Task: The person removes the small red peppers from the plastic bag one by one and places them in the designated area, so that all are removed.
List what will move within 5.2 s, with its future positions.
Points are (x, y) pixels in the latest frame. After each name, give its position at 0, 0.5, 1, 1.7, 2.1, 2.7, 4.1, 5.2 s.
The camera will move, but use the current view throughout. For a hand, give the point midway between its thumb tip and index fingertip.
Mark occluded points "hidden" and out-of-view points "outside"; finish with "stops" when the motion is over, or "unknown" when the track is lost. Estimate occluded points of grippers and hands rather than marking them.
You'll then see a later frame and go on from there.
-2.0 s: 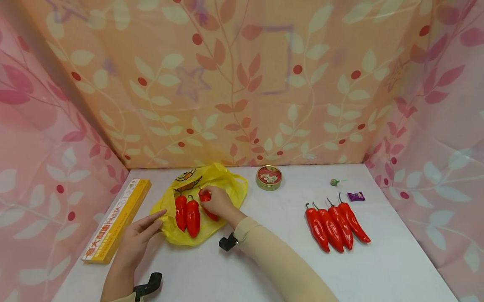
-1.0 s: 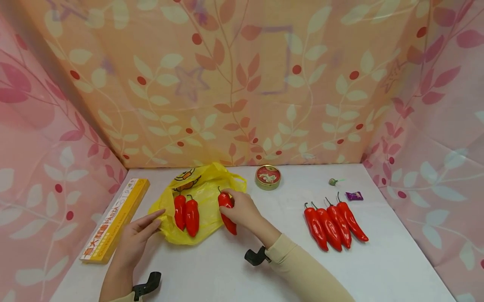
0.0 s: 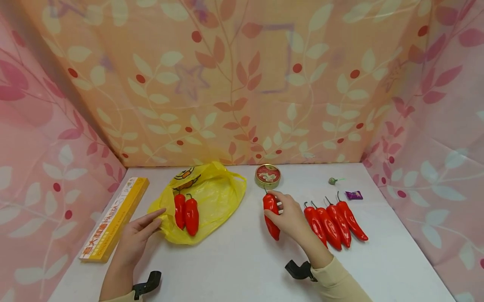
small red pepper: (271, 216) (293, 221) (303, 225) (304, 228) (311, 233) stops
right hand: (266, 202) (288, 208) (296, 215) (297, 214) (291, 205) (241, 191) (186, 202) (190, 206)

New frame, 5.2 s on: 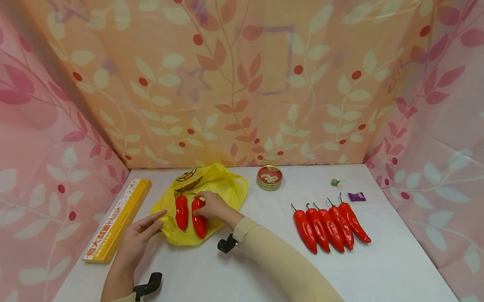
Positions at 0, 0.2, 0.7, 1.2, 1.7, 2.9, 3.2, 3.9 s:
small red pepper: (199, 217) (203, 216) (211, 219) (228, 218) (242, 220) (294, 227) stops
right hand: (192, 207) (195, 206) (202, 209) (218, 206) (233, 207) (287, 213) (287, 215) (283, 206)

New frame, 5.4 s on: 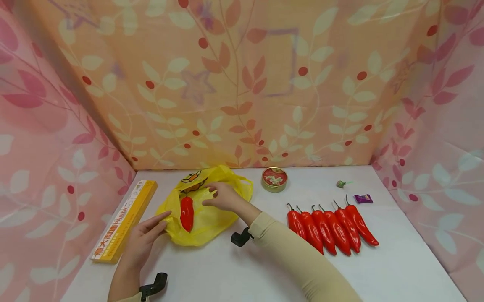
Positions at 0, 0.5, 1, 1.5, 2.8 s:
small red pepper: (187, 214) (187, 214) (186, 216) (194, 211) (257, 226)
right hand: (200, 196) (181, 201) (177, 209) (187, 203) (245, 213)

